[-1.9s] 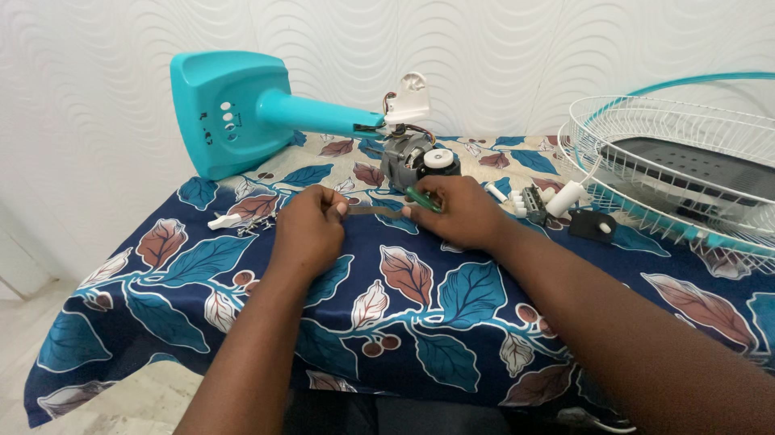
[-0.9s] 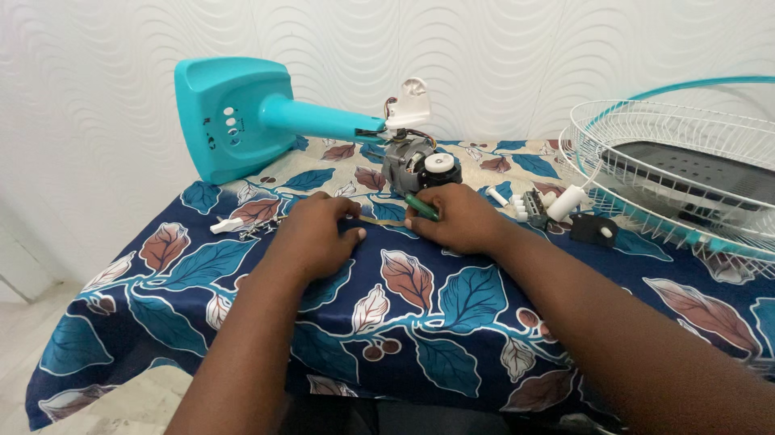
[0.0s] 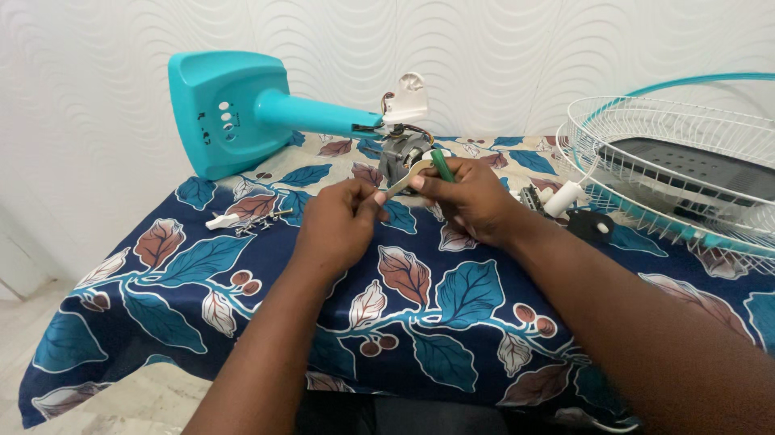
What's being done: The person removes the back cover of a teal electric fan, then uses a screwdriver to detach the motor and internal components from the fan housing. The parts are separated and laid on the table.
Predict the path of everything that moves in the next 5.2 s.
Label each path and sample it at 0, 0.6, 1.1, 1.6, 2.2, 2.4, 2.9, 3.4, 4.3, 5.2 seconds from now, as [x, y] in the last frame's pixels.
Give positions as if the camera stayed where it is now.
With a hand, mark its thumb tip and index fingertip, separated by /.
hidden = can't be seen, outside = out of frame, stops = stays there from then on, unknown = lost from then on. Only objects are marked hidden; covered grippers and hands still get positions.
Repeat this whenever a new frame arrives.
flat metal link arm: [403, 182] [410, 198] [415, 200] [422, 199] [413, 200] [407, 201] [422, 173] [465, 145] stops
green-handled screwdriver: [446, 172] [432, 174] [428, 173] [427, 174] [428, 180] [430, 181] [459, 167] [510, 160] [503, 165] [502, 166]
small silver screw: hidden hidden hidden hidden hidden [261, 224] [273, 194] [409, 148] [444, 150] hidden
left hand: [383, 196]/[379, 202] [294, 230]/[270, 209] [242, 236]/[240, 222] [238, 239]/[238, 215] [249, 228]/[242, 215] [258, 227]/[248, 221] [270, 183]/[260, 182] [403, 153]/[405, 141] [442, 144]/[443, 139] [444, 143]/[447, 136]
right hand: [419, 180]/[412, 186] [418, 179]/[415, 190] [419, 181]/[416, 186] [415, 179]/[413, 193] [411, 192]/[414, 199] [409, 194]/[413, 198] [435, 171]/[431, 167] [491, 132]/[492, 137] [495, 126]/[486, 140] [494, 129]/[490, 144]

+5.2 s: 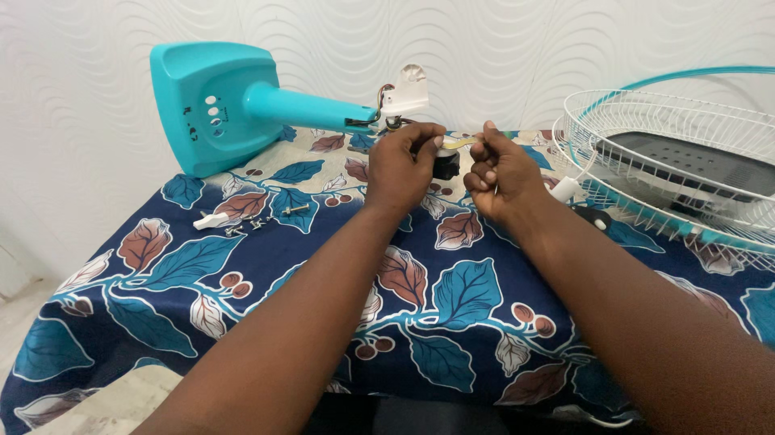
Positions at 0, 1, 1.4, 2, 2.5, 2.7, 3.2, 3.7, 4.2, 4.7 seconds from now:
flat metal link arm: [459, 143] [461, 138] [461, 136] [473, 141] [474, 143] [475, 144] [473, 145] stops
green-handled screwdriver: [498, 162] [500, 164] [502, 165] [506, 159] [511, 153] [522, 135] stops
left hand: [438, 139]/[441, 131] [446, 152]/[442, 131] [448, 154]/[445, 132] [450, 166]/[446, 139] [448, 165]/[443, 138] [447, 165]/[444, 139] [449, 164]/[444, 132] [446, 147]/[444, 137] [436, 125]/[434, 130] [426, 119]/[422, 111]
right hand: [489, 123]/[485, 139] [505, 115]/[487, 135] [507, 116]/[487, 135] [518, 117]/[488, 136] [507, 134]/[497, 138] [499, 137]/[495, 139] [495, 137]/[497, 140] stops

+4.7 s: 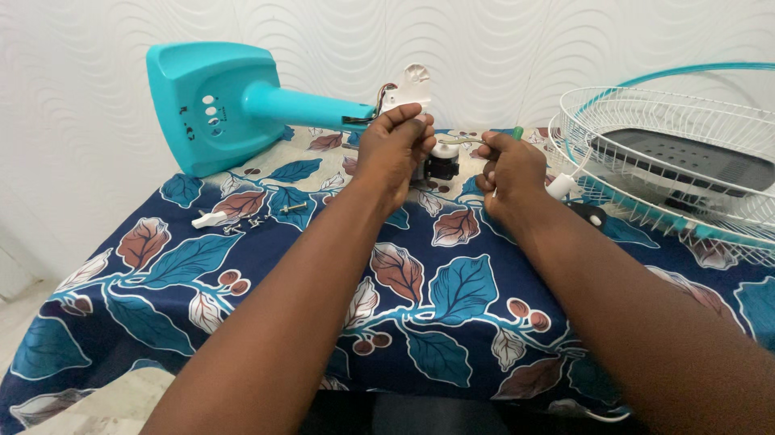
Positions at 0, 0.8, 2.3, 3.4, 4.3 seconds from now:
small silver screw: hidden hidden [431, 142] [395, 165] [426, 135]
left hand: [422, 118]/[418, 109] [426, 132]/[418, 115] [425, 134]/[422, 125] [392, 166]/[386, 160] [416, 138]/[417, 130]

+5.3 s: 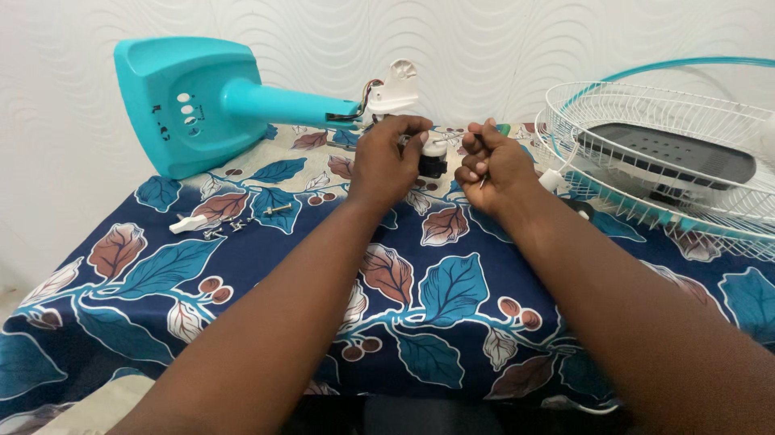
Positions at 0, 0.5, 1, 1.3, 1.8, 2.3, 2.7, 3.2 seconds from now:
left hand: [425, 133]/[426, 123] [431, 139]/[436, 131] stops

